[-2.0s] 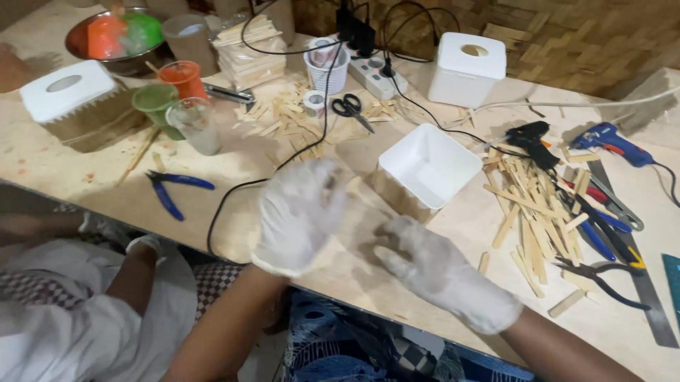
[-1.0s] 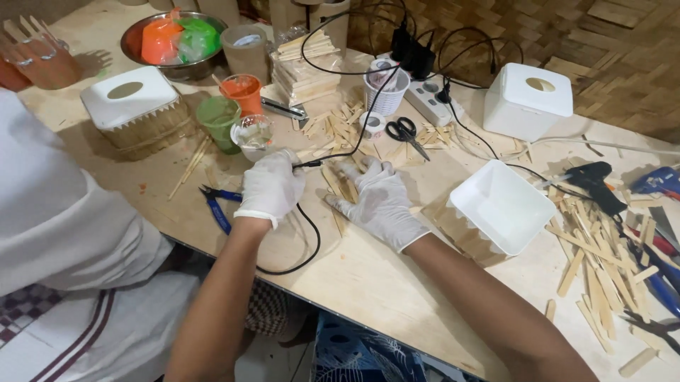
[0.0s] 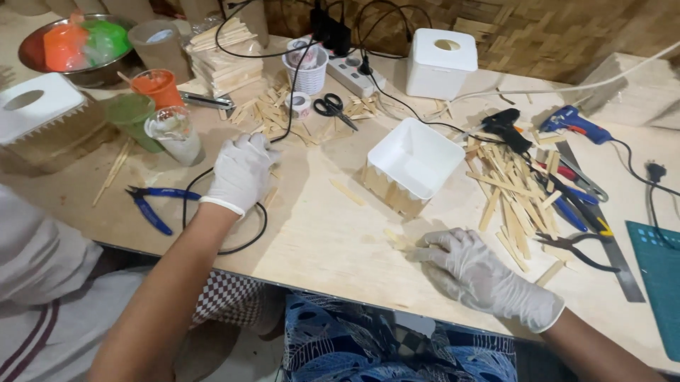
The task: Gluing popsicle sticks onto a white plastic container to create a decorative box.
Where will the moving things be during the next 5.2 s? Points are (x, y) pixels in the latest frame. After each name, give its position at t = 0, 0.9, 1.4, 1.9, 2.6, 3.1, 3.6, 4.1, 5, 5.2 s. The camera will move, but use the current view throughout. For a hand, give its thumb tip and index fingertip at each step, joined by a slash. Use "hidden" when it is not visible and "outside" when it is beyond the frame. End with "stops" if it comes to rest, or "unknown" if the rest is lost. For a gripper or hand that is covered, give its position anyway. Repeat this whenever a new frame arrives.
open white plastic container with glued sticks: (412, 166) (412, 166) (412, 166) (412, 166) (418, 162) (425, 179) (439, 183) (449, 186) (429, 191) (430, 190)
wooden popsicle stick: (346, 192) (326, 175) (347, 216) (486, 241) (494, 231) (500, 214) (495, 195) (497, 198) (477, 172) (481, 179)
black power cable: (218, 170) (241, 165) stops
left hand: (270, 160)/(272, 160) (331, 186)/(331, 169) (366, 218)/(357, 201) (492, 266)/(492, 256) (433, 197)/(433, 182) (436, 216)/(436, 209) (447, 210)/(446, 193) (446, 205)/(449, 192) (410, 162)/(402, 138) (421, 153)/(415, 138)
right hand: (430, 269)/(413, 260) (357, 216)/(356, 216) (381, 228)/(381, 239) (514, 256)/(514, 247) (505, 256)/(516, 233) (517, 238)/(518, 224) (521, 213)/(523, 203) (516, 209)/(520, 204) (494, 181)/(495, 175) (493, 184)/(487, 175)

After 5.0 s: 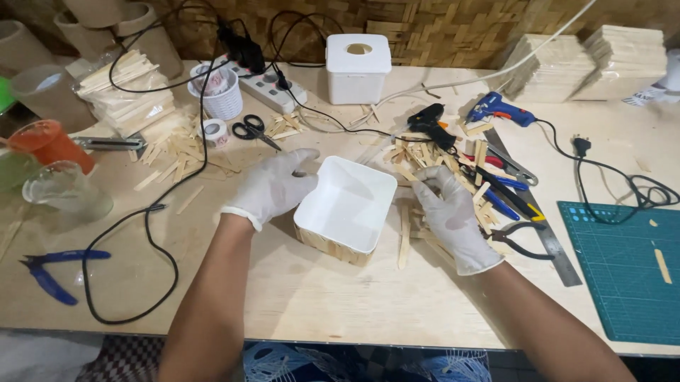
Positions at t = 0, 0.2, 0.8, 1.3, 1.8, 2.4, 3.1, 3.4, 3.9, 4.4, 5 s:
open white plastic container with glued sticks: (345, 208) (345, 207) (332, 200) (334, 195) (329, 190) (358, 232) stops
wooden popsicle stick: (407, 174) (408, 181) (416, 178) (409, 187) (411, 182) (415, 183) (425, 176) (424, 178) (421, 178) (421, 181) (424, 171)
left hand: (323, 180)/(316, 154) (333, 168)/(330, 152) (321, 162)/(325, 152) (319, 157)/(319, 147) (306, 156)/(307, 146) (324, 155)/(324, 171) (320, 145)/(331, 166) (329, 151)/(337, 168) (336, 158)/(343, 162) (327, 159)/(333, 159) (326, 161)/(333, 162)
right hand: (412, 187)/(412, 180) (409, 191)/(403, 182) (421, 186)/(420, 177) (411, 191)/(411, 185) (416, 191)/(413, 181) (429, 183)/(426, 177) (427, 185)/(427, 179) (425, 187)/(423, 181) (418, 189)/(417, 183) (416, 191)/(415, 184) (430, 183)/(430, 157)

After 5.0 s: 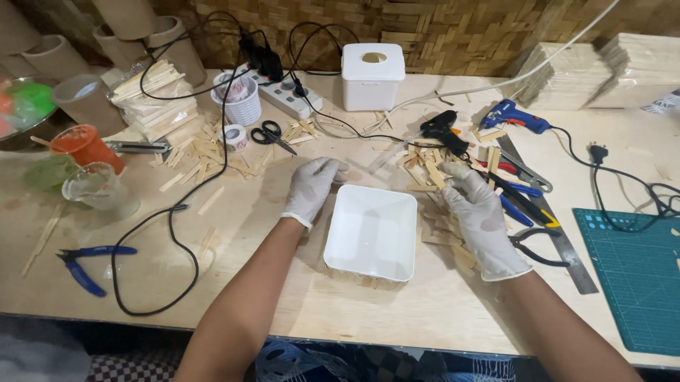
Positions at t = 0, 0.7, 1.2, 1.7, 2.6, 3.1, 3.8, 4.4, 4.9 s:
wooden popsicle stick: (437, 176) (449, 173) (447, 173) (447, 173) (440, 175) (435, 178) (431, 180) (416, 168) (369, 150)
left hand: (340, 166)/(347, 167) (342, 166)/(349, 168) (344, 166)/(349, 168) (344, 165)/(350, 169) (344, 166)/(350, 169) (356, 168)/(357, 171) (355, 170)/(354, 174) (372, 156)/(372, 152) (372, 156)/(371, 154)
right hand: (442, 188)/(443, 163) (457, 187)/(469, 158) (456, 188)/(464, 159) (452, 188)/(460, 161) (447, 189)/(451, 169) (445, 193)/(443, 184) (436, 196)/(433, 185) (421, 184)/(421, 172) (375, 166)/(376, 159)

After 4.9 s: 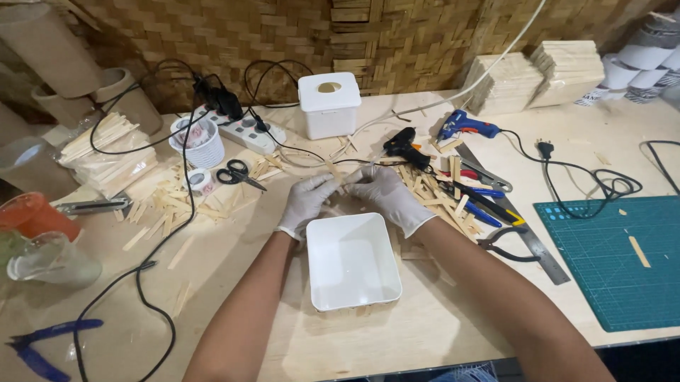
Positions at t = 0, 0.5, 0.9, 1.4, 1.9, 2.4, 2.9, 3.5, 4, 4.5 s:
black hot glue gun: (405, 147) (401, 143) (404, 144) (406, 121) (381, 137) (364, 159) stops
wooden popsicle stick: (336, 176) (320, 170) (316, 165) (309, 161) (323, 162) (325, 166) (327, 167) (329, 167) stops
left hand: (340, 181)/(339, 180) (322, 177)/(327, 170) (320, 181)/(323, 170) (317, 174)/(320, 169) (322, 180)/(324, 173) (322, 179)/(323, 174) (328, 180)/(327, 178) stops
right hand: (344, 192)/(344, 184) (396, 165)/(420, 147) (411, 159)/(420, 142) (405, 141)/(411, 121) (379, 163)/(385, 144) (362, 173)/(369, 177) (359, 174)/(366, 175) stops

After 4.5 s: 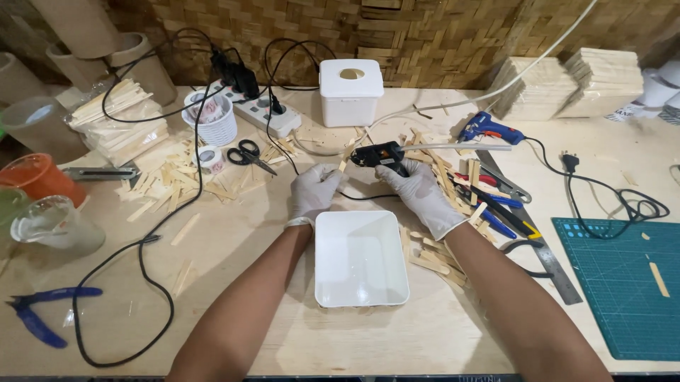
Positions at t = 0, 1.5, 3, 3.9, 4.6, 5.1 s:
black hot glue gun: (379, 156) (379, 157) (378, 159) (402, 136) (438, 138) (438, 147)
left hand: (346, 176)/(344, 172) (345, 175)/(345, 174) (346, 176)/(347, 177) (342, 174)/(343, 175) (345, 172)/(345, 170) (344, 161)/(343, 157)
right hand: (370, 170)/(378, 173) (375, 171)/(383, 176) (373, 172)/(382, 172) (383, 148)/(392, 155) (435, 152)/(451, 148) (394, 148)/(398, 132)

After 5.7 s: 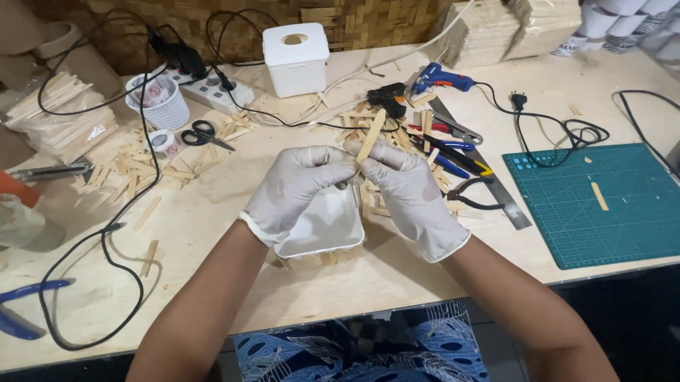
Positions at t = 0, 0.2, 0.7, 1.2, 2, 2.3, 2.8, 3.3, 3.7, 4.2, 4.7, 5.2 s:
open white plastic container with glued sticks: (322, 225) (322, 225) (314, 210) (329, 214) (325, 230) (336, 232) (339, 234) (338, 234) (339, 233) (337, 232) (340, 232) (326, 203)
wooden popsicle stick: (371, 136) (388, 163) (405, 186) (387, 207) (327, 256) (328, 261) (330, 267) (326, 267) (322, 266) (320, 267) (323, 265) (331, 233)
left hand: (357, 171)/(356, 170) (356, 197)/(353, 189) (360, 257)/(351, 246) (347, 267)/(340, 247) (340, 285)/(334, 265) (348, 292)/(339, 274) (347, 294)/(332, 285) (344, 296)/(327, 289) (343, 296)/(329, 285) (345, 300)/(332, 281) (337, 297)/(327, 290) (333, 263)/(332, 247)
right hand: (348, 160)/(346, 144) (367, 170)/(366, 165) (399, 204)/(395, 188) (389, 228)/(392, 209) (349, 256)/(346, 247) (346, 256)/(345, 248) (356, 265)/(346, 260) (364, 274)/(355, 254) (338, 261)/(334, 262) (346, 249)/(326, 261) (350, 258)/(333, 262) (355, 210)/(344, 209)

